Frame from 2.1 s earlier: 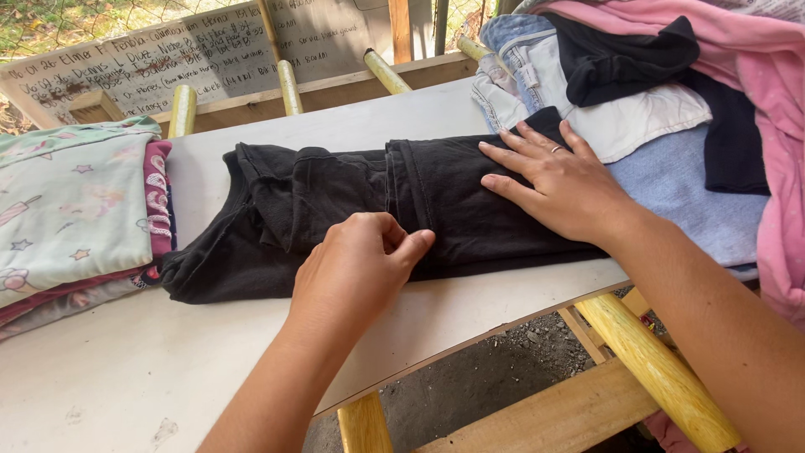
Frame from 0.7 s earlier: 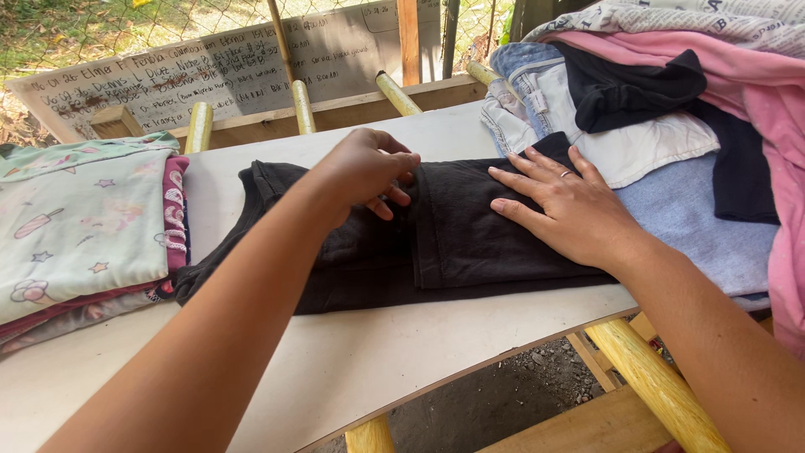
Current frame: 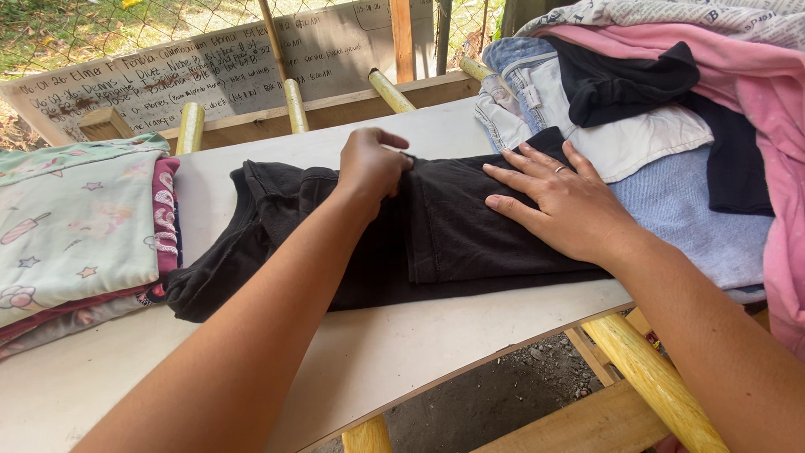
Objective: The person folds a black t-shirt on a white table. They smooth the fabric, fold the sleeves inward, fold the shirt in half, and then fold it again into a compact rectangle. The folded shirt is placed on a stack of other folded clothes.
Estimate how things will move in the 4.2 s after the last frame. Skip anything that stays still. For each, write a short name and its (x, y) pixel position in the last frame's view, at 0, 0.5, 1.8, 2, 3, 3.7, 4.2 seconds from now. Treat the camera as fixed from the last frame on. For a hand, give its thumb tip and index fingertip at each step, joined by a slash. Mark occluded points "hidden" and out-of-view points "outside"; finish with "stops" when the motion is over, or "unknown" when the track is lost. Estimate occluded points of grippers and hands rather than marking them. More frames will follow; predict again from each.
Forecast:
black t-shirt: (400, 230) (407, 210) (406, 199) (413, 198) (396, 233) (389, 240) (389, 240)
left hand: (409, 164)/(403, 149) (430, 236)/(388, 269) (459, 293)/(450, 268) (460, 276)/(457, 259) (390, 162)/(385, 168) (382, 142)/(381, 129) (461, 196)/(397, 152)
right hand: (488, 208)/(488, 170) (489, 190)/(488, 161) (635, 275)/(642, 236) (659, 250)/(666, 230) (515, 205)/(522, 157) (496, 183)/(505, 138) (487, 191)/(507, 142)

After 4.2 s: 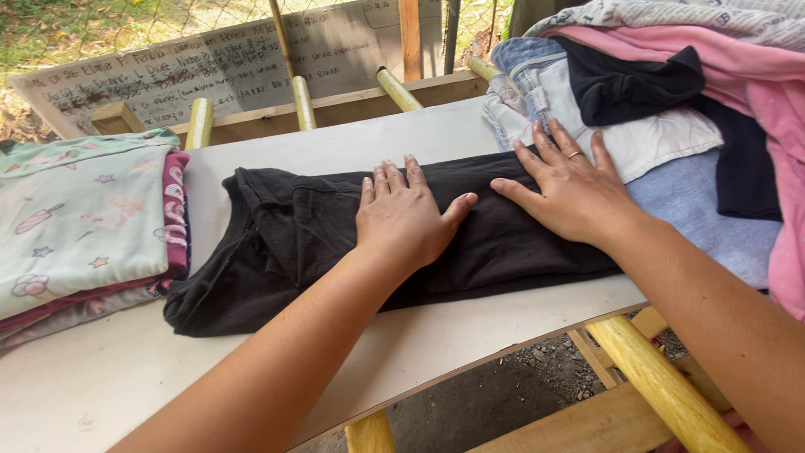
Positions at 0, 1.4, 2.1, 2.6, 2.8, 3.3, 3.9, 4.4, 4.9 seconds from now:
black t-shirt: (358, 226) (354, 232) (341, 227) (337, 211) (331, 213) (326, 224) (342, 236) (342, 235) (360, 226)
left hand: (473, 193)/(409, 148) (377, 194)/(424, 172) (361, 193)/(401, 172) (368, 176)/(409, 160) (366, 174)/(396, 156) (376, 278)/(396, 290) (239, 262)/(212, 292) (229, 289)/(206, 321) (330, 237)/(333, 270)
right hand: (498, 189)/(520, 140) (255, 181)/(271, 136) (375, 185)/(368, 164) (392, 171)/(393, 129) (385, 180)/(379, 147) (342, 251)/(349, 182) (338, 315)/(347, 192) (347, 294)/(357, 186) (391, 195)/(397, 187)

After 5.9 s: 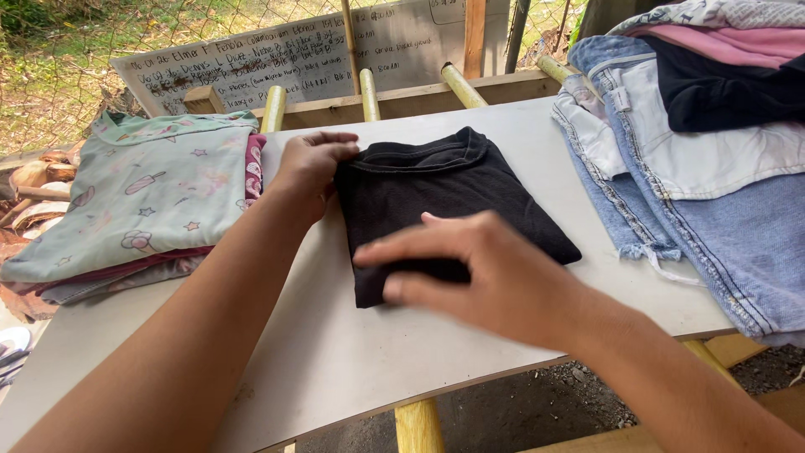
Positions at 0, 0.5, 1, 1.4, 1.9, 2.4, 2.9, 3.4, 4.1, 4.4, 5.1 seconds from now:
black t-shirt: (447, 205) (452, 219) (486, 199) (447, 225) (432, 222) (446, 221) (439, 220) (441, 223) (473, 221) (430, 210) (397, 232)
left hand: (354, 146)/(359, 139) (448, 135)/(431, 130) (470, 113)/(476, 105) (426, 119)/(420, 121) (404, 141)/(383, 150) (363, 129)/(340, 138) (348, 161)/(342, 158) (385, 196)/(318, 155) (450, 198)/(449, 176) (555, 293)/(571, 230) (382, 131)/(368, 133)
right hand: (395, 293)/(368, 255) (420, 266)/(403, 216) (418, 270)/(403, 219) (438, 207)/(429, 187) (440, 220)/(496, 147) (485, 149)/(507, 135) (496, 137)/(500, 129) (511, 184)/(517, 184) (510, 147)/(506, 155) (495, 145)/(478, 136) (418, 229)/(429, 167)

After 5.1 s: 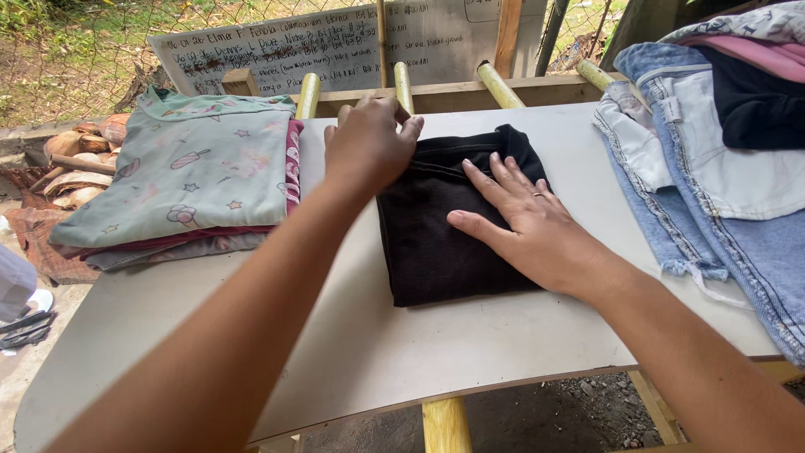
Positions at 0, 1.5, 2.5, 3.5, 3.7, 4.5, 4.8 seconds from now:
black t-shirt: (459, 216) (414, 123) (230, 150) (213, 150) stops
black stretchy garment: (758, 106) (758, 106) (758, 106) (758, 106) (758, 106) (722, 115) outside
left hand: (424, 120)/(408, 122) (326, 88)/(279, 59) (161, 138)/(137, 121) (435, 143)/(412, 99) (482, 163)/(463, 110) (578, 84)/(582, 79) (625, 57)/(637, 64)
right hand: (455, 221)/(469, 160) (462, 87)/(458, 92) (268, 147)/(299, 95) (428, 128)/(431, 113) (505, 103)/(502, 95) (758, 69)/(731, 50) outside

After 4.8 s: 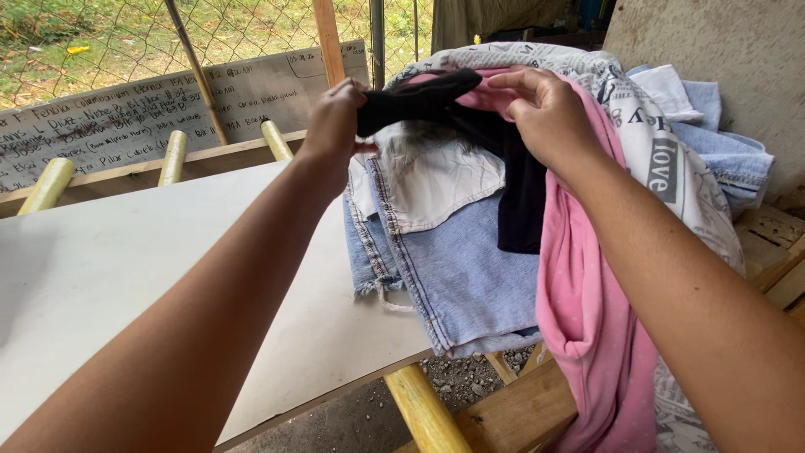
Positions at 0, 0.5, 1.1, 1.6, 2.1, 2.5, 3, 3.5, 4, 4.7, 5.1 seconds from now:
black stretchy garment: (472, 120) (446, 105) (436, 170) (338, 155) (86, 284) (45, 324) (26, 335) (102, 329) (63, 339) outside outside
left hand: (359, 98)/(374, 101) (172, 15)/outside (387, 147)/(385, 150) (267, 117)/(305, 131) (150, 233)/(168, 225) (166, 289)/(192, 271) (186, 324)/(206, 308) (218, 326)/(206, 287) (154, 321)/(163, 299) (98, 282)/(147, 309) (183, 274)/(192, 254)
right hand: (511, 109)/(486, 85) (542, 118)/(520, 89) (506, 133)/(511, 138) (421, 132)/(422, 111) (273, 237)/(271, 226) (250, 263)/(234, 271) (248, 266)/(252, 246) (272, 373)/(258, 291) (257, 329)/(266, 321) (192, 338)/(192, 335) (207, 255)/(210, 264)

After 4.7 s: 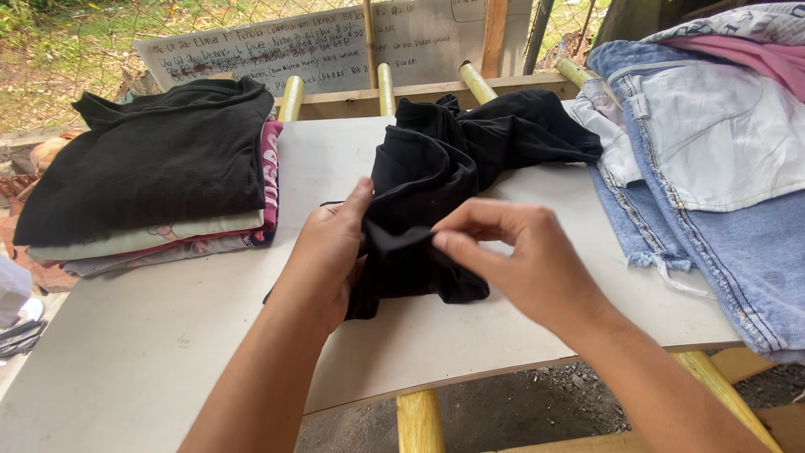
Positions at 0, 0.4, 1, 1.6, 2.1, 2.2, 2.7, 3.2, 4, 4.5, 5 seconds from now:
black stretchy garment: (434, 189) (440, 199) (448, 220) (450, 233) (451, 231) (457, 237) (464, 232) (476, 246) (468, 243) stops
left hand: (366, 179)/(385, 212) (461, 183)/(450, 171) (410, 122)/(406, 105) (392, 111)/(419, 131) (385, 128)/(409, 140) (388, 120)/(421, 133) (388, 118)/(416, 133) (417, 150)/(425, 157) (404, 122)/(430, 133) (409, 145)/(432, 158) (401, 120)/(435, 131)
right hand: (444, 242)/(439, 241) (489, 171)/(484, 180) (485, 195)/(483, 182) (508, 198)/(513, 179) (522, 177)/(506, 166) (503, 194)/(502, 185) (520, 182)/(516, 153) (547, 143)/(519, 149) (506, 174)/(529, 172) (519, 135)/(481, 149) (543, 111)/(512, 134)

